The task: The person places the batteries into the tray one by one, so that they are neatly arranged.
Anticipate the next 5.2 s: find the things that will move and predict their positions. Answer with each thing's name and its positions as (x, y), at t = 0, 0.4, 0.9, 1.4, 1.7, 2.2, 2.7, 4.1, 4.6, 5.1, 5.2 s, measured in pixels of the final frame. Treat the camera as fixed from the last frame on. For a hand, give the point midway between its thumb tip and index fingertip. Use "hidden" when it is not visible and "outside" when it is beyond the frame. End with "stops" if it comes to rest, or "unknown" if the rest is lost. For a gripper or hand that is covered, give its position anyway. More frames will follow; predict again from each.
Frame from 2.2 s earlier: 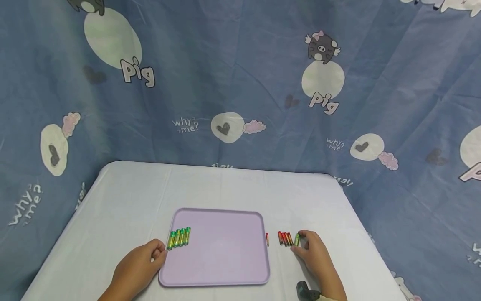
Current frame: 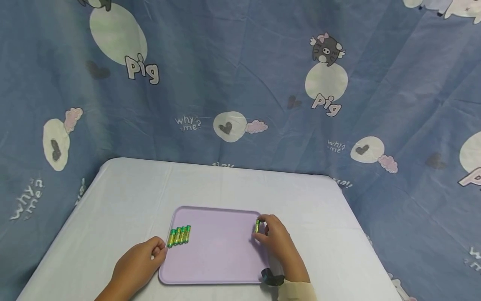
green and gold battery: (257, 227) (247, 227) (233, 230) (225, 231) (220, 230) (209, 232) (200, 232) (191, 233) stops
right hand: (248, 226) (238, 227) (226, 229) (217, 230) (213, 231) (202, 233) (192, 233) (183, 235) (189, 231) (212, 223) (216, 222)

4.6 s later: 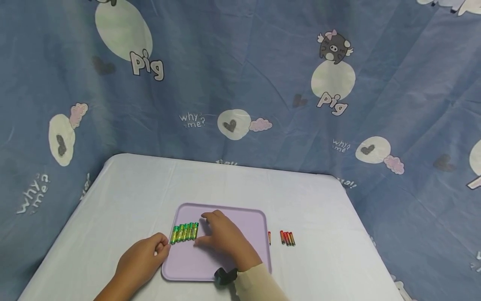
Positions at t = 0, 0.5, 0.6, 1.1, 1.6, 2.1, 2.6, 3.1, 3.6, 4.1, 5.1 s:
right hand: (192, 228) (215, 221) (219, 220) (239, 219) (254, 220) (267, 224) (277, 229) (276, 234) stops

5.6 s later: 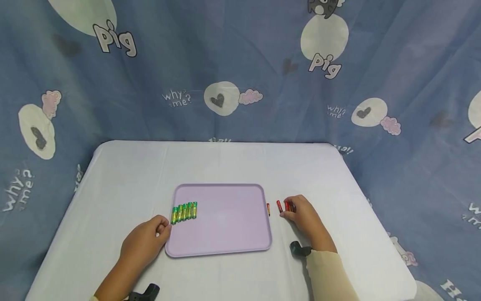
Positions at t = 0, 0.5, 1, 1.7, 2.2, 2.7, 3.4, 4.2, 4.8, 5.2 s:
small red and black battery: (293, 207) (294, 208) (292, 208) (290, 210) (288, 208) (282, 203) (264, 200) (238, 200) (221, 202) (211, 205)
right hand: (275, 208) (278, 207) (282, 209) (281, 211) (280, 209) (271, 204) (254, 200) (228, 201) (211, 203) (201, 206)

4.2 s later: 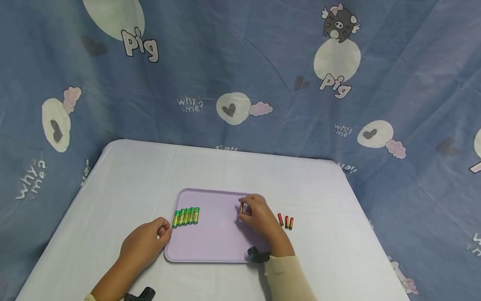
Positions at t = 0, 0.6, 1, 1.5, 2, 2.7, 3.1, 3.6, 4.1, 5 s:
small red and black battery: (242, 208) (225, 209) (215, 211) (204, 213) (200, 214) stops
right hand: (232, 209) (215, 209) (204, 212) (195, 216) (190, 215) (190, 217) (213, 217) (247, 215) (282, 218) (285, 225)

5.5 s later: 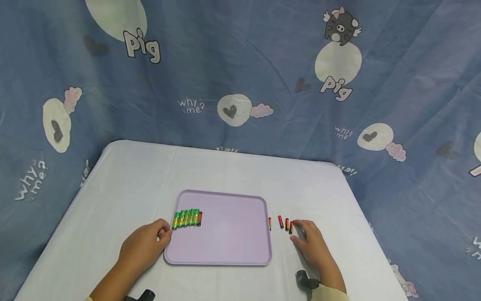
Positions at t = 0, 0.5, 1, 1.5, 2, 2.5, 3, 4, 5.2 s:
small red and black battery: (291, 227) (291, 228) (290, 232) (289, 231) (289, 230) (289, 227) (282, 224) (262, 215) (232, 212)
right hand: (285, 228) (284, 227) (284, 229) (280, 232) (282, 230) (281, 228) (274, 224) (255, 216) (225, 213)

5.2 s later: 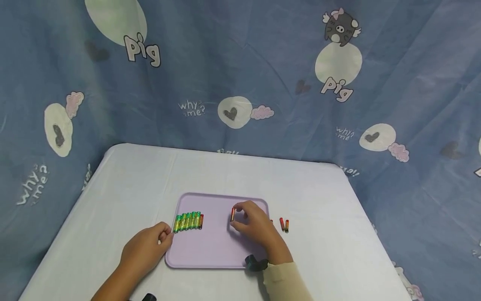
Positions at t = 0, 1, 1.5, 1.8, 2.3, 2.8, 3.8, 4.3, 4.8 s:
small red and black battery: (233, 215) (207, 219) stops
right hand: (226, 216) (201, 221) (198, 221) (197, 222) (196, 222) (202, 220) (237, 214) (253, 217) (271, 220)

